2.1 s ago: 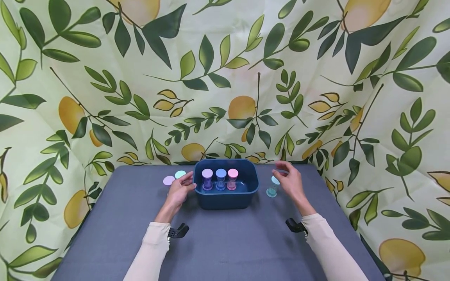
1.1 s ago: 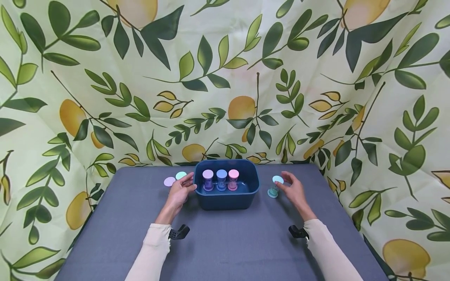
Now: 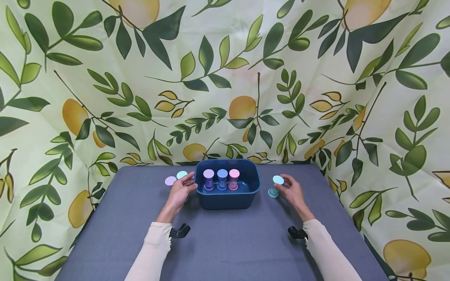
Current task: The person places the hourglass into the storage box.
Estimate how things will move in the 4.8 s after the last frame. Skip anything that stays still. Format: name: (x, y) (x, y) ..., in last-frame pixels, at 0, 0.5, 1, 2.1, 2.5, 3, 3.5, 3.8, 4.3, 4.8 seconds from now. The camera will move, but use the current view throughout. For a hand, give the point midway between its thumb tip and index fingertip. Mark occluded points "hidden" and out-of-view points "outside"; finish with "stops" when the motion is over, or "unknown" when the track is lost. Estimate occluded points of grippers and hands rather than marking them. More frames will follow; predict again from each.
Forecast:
teal hourglass: (276, 187) (276, 186) (278, 178) (271, 163) (263, 163) (249, 165) (235, 168) (228, 171) (218, 176) (211, 181)
right hand: (281, 181) (282, 181) (284, 173) (277, 157) (269, 157) (254, 159) (238, 163) (230, 165) (220, 172) (211, 177)

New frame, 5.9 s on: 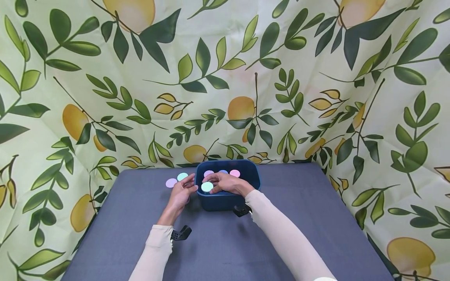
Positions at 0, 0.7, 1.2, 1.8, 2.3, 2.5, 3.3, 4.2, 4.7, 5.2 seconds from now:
right hand: (207, 190) (210, 193) (210, 192) (215, 183) (226, 177) (231, 174) (258, 166) (262, 172) stops

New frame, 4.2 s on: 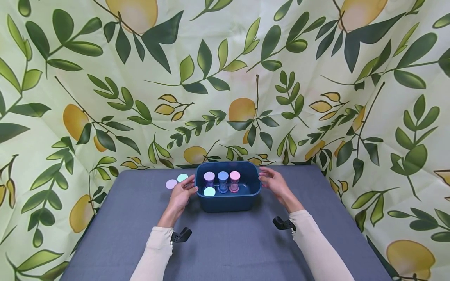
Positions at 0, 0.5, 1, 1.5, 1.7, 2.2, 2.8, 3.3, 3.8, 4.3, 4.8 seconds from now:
left hand: (197, 183) (197, 182) (191, 178) (175, 179) (170, 180) (167, 184) (169, 186) (171, 185) (166, 186) (159, 182) (160, 176)

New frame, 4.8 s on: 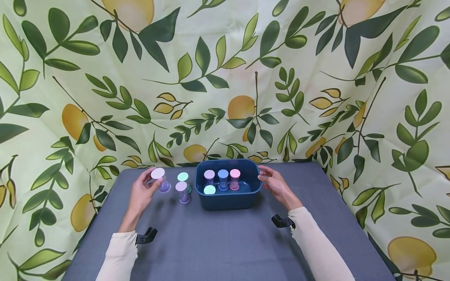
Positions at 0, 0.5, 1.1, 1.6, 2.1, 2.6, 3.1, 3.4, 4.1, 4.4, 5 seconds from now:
purple hourglass: (161, 180) (167, 175) (189, 171) (207, 171) (224, 176) (235, 181) (242, 184) (244, 186) (248, 188) stops
left hand: (159, 175) (166, 170) (189, 165) (209, 165) (227, 171) (238, 177) (246, 183) (249, 185) (251, 190) stops

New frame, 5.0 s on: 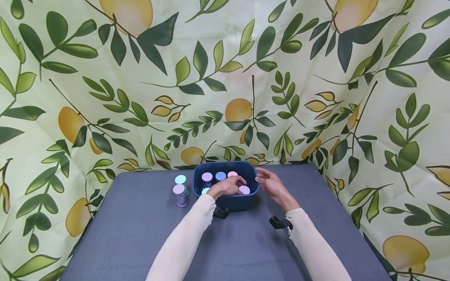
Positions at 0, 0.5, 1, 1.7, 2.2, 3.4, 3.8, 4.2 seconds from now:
left hand: (247, 192) (244, 188) (240, 184) (228, 179) (196, 171) (178, 189) (181, 191) (182, 190)

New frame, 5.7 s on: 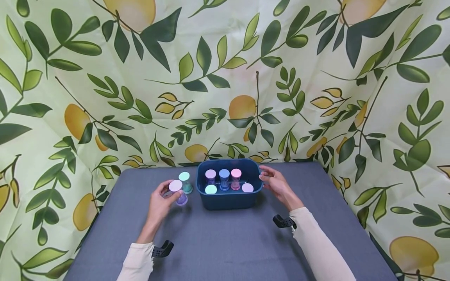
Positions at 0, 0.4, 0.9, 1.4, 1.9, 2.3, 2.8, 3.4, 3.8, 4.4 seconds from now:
purple hourglass: (179, 193) (179, 189) (186, 180) (199, 175) (211, 175) (219, 176) (228, 180) (231, 181) (231, 185) (232, 187)
left hand: (178, 188) (179, 183) (186, 174) (200, 169) (214, 169) (223, 171) (234, 178) (236, 180) (236, 184) (237, 189)

